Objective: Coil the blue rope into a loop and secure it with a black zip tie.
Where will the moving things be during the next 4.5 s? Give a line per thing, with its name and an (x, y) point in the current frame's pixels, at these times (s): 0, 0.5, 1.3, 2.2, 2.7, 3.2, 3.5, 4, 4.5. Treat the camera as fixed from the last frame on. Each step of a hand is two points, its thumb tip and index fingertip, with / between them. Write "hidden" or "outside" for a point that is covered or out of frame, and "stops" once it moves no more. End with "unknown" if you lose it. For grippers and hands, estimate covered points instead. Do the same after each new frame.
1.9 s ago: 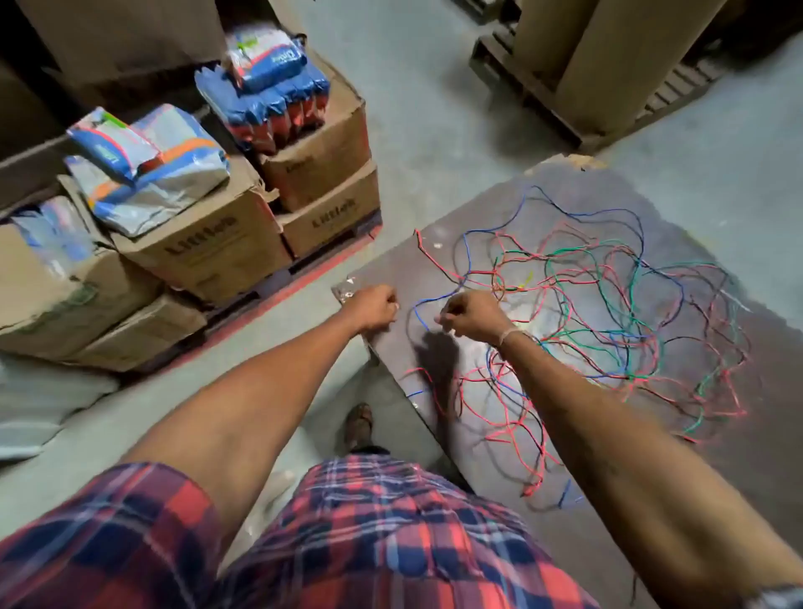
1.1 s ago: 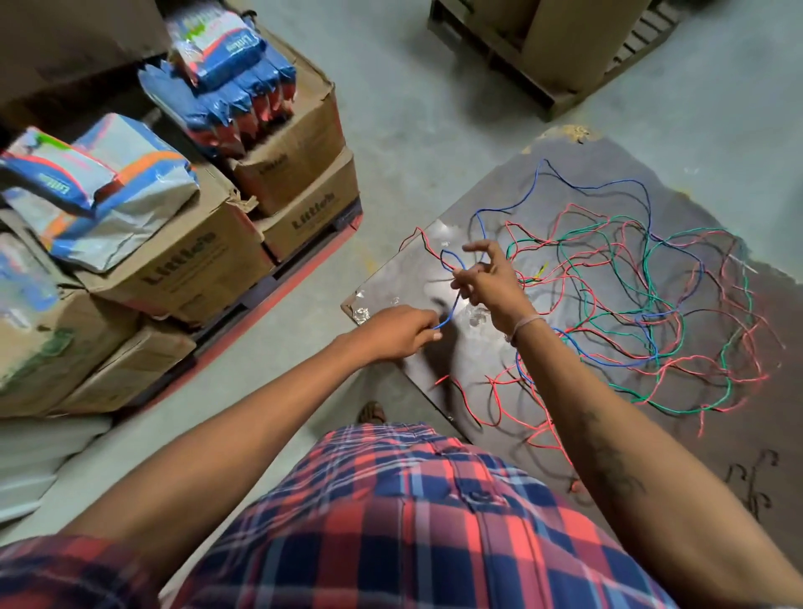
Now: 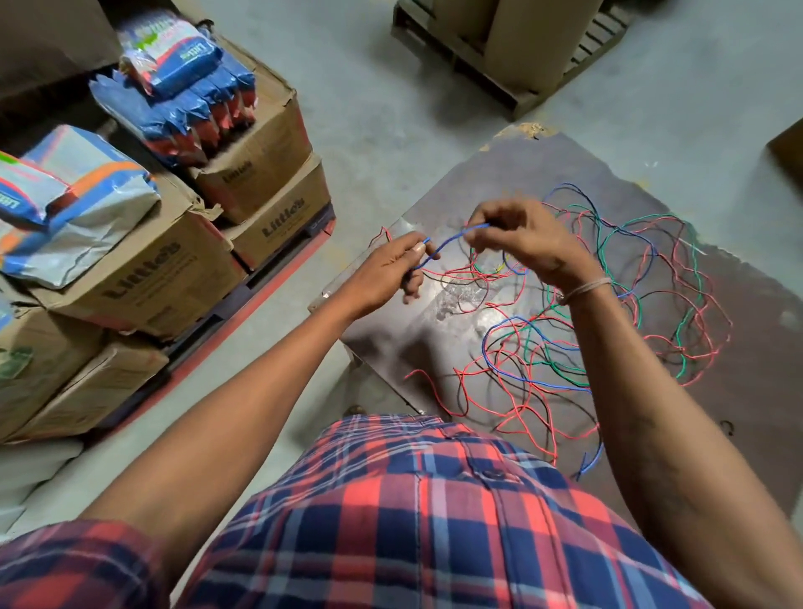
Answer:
blue rope: (552, 270) (544, 271) (545, 299) (541, 308) (535, 306) (535, 292) (534, 302) (522, 296) (494, 295)
left hand: (420, 246)/(432, 259) (426, 220)/(447, 211) (442, 257)/(466, 261) (453, 249)/(453, 266) (461, 240)/(488, 249) (456, 193)/(476, 193) (465, 222)/(468, 241) (473, 255)/(499, 259) (469, 209)/(494, 203)
right hand: (468, 238)/(473, 244) (449, 259)/(451, 284) (500, 221)/(500, 230) (486, 293)/(498, 296) (495, 230)/(492, 248) (462, 341)/(457, 323) (479, 304)/(479, 300) (529, 212)/(534, 217) (476, 279)/(464, 302)

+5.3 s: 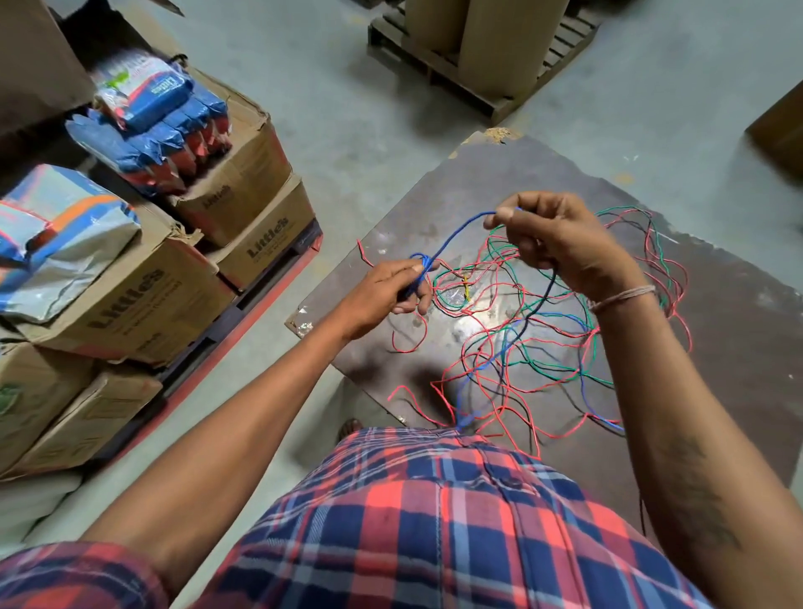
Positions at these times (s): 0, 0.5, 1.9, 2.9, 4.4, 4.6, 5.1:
blue rope: (483, 289) (447, 281) (458, 268) (475, 293) (436, 296) (434, 307) (463, 340)
left hand: (419, 269)/(435, 284) (412, 252)/(444, 254) (446, 251)/(476, 253) (463, 290)/(483, 301) (456, 314)/(427, 319) (446, 329)/(426, 333) (466, 360)/(452, 370)
right hand: (500, 213)/(490, 226) (460, 254)/(463, 272) (487, 279)/(474, 291) (519, 262)/(516, 269) (526, 303)/(511, 273) (529, 288)/(519, 279) (532, 242)/(528, 245)

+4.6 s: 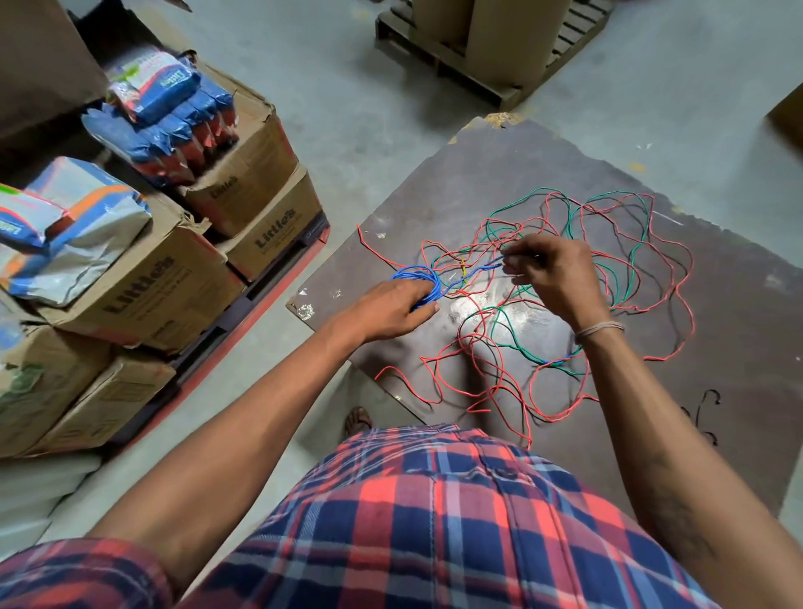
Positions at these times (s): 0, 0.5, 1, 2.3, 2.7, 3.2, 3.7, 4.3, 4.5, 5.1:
blue rope: (424, 283) (454, 316) (448, 263) (453, 256) (418, 252) (434, 278) (475, 329) (471, 295) (482, 295) (499, 264)
left hand: (436, 304)/(416, 307) (453, 332)/(441, 344) (436, 240)/(471, 261) (441, 232)/(483, 248) (416, 229)/(451, 241) (452, 284)/(439, 308) (478, 320)/(487, 342) (456, 270)/(490, 273) (466, 267)/(502, 272) (478, 275)/(480, 279)
right hand: (519, 264)/(509, 255) (524, 219)/(520, 222) (454, 305)/(463, 315) (478, 261)/(478, 287) (429, 348)/(421, 342) (507, 308)/(501, 311) (541, 267)/(543, 268) (494, 349)/(499, 328) (504, 335)/(496, 330) (530, 301)/(525, 298)

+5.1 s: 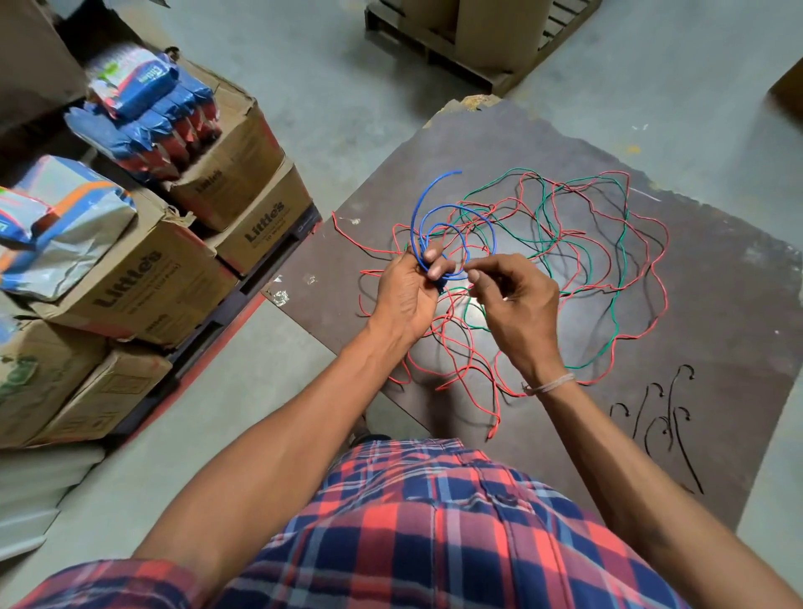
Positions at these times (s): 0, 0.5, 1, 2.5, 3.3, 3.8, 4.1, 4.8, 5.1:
blue rope: (447, 239) (463, 268) (481, 318) (430, 309) (483, 323) (487, 330) (489, 331) (521, 338) (529, 360)
left hand: (430, 252)/(429, 254) (449, 263)/(468, 272) (465, 298)/(482, 305) (441, 300)/(440, 312) (475, 299)/(480, 319) (462, 267)/(497, 324) (485, 287)/(490, 317) (515, 306)/(517, 317) (525, 333)/(515, 337)
right hand: (478, 274)/(472, 271) (492, 260)/(493, 233) (503, 287)/(508, 238) (467, 372)/(483, 375) (520, 301)/(529, 280) (510, 337)/(504, 307) (506, 344)/(512, 313) (536, 341)/(535, 314) (552, 366)/(548, 340)

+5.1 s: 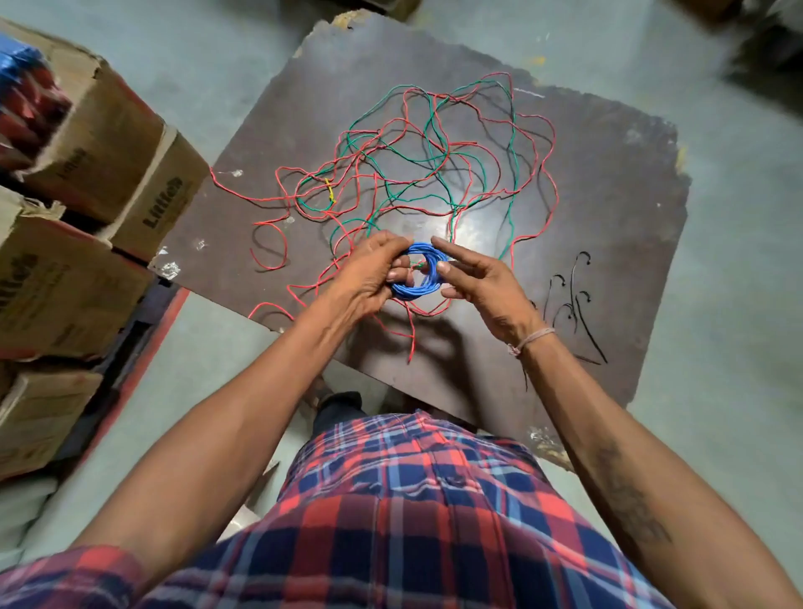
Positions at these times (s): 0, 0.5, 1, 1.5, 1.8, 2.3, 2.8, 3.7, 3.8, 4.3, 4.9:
blue rope: (417, 270) (413, 283) (406, 285) (402, 282) (400, 283) (398, 277) (393, 274) (390, 265) stops
black zip tie: hidden (521, 322) (507, 286) (422, 287) (403, 287) (400, 280) (405, 263) (393, 241) stops
left hand: (410, 245)/(397, 248) (404, 258)/(392, 264) (397, 258)/(389, 265) (391, 254)/(385, 261) (395, 255)/(389, 260) (390, 253)/(387, 253) (389, 239)/(394, 249) (387, 227)/(385, 227) stops
right hand: (437, 270)/(431, 246) (519, 339)/(525, 341) (513, 307)/(512, 308) (450, 279)/(444, 281) (428, 278)/(426, 282) (426, 264)/(427, 274) (432, 263)/(421, 253) (415, 224)/(414, 228) stops

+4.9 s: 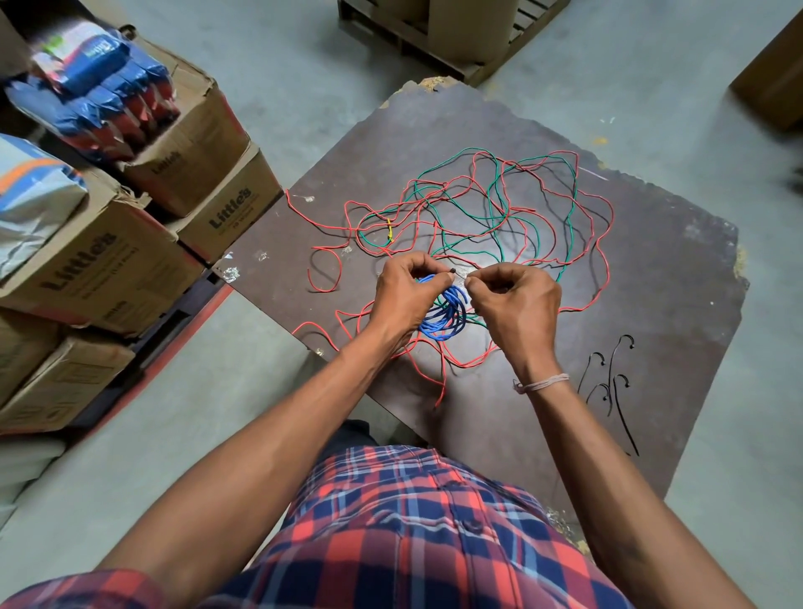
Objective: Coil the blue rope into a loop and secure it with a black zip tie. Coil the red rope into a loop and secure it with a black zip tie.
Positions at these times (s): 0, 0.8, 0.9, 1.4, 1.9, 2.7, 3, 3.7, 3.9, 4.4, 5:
blue rope: (442, 311) (436, 315) (433, 314) (402, 312) (359, 308) (289, 272) (300, 265) stops
black zip tie: (455, 291) (453, 286) (451, 283) (412, 268) (359, 259) (255, 233) (256, 211) (233, 197) stops
red rope: (453, 239) (453, 239) (453, 239) (453, 239) (453, 239) (453, 239) (453, 239) (441, 251) (432, 243) (402, 230) (432, 256)
left hand: (448, 278)/(447, 278) (447, 285)/(447, 284) (442, 284)/(442, 283) (402, 281)/(402, 279) (341, 269)/(343, 275) (256, 247)/(258, 241) (266, 241)/(264, 239) (229, 205)/(233, 226) (227, 199)/(235, 207) (286, 178)/(281, 150) (353, 144)/(354, 155)
right hand: (473, 278)/(470, 282) (458, 283)/(462, 291) (461, 276)/(464, 290) (413, 254)/(418, 256) (374, 202)/(375, 203) (298, 177)/(301, 184) (350, 233)/(342, 229) (323, 227)/(323, 223) (313, 210)/(306, 205) (324, 142)/(322, 135) (442, 191)/(452, 181)

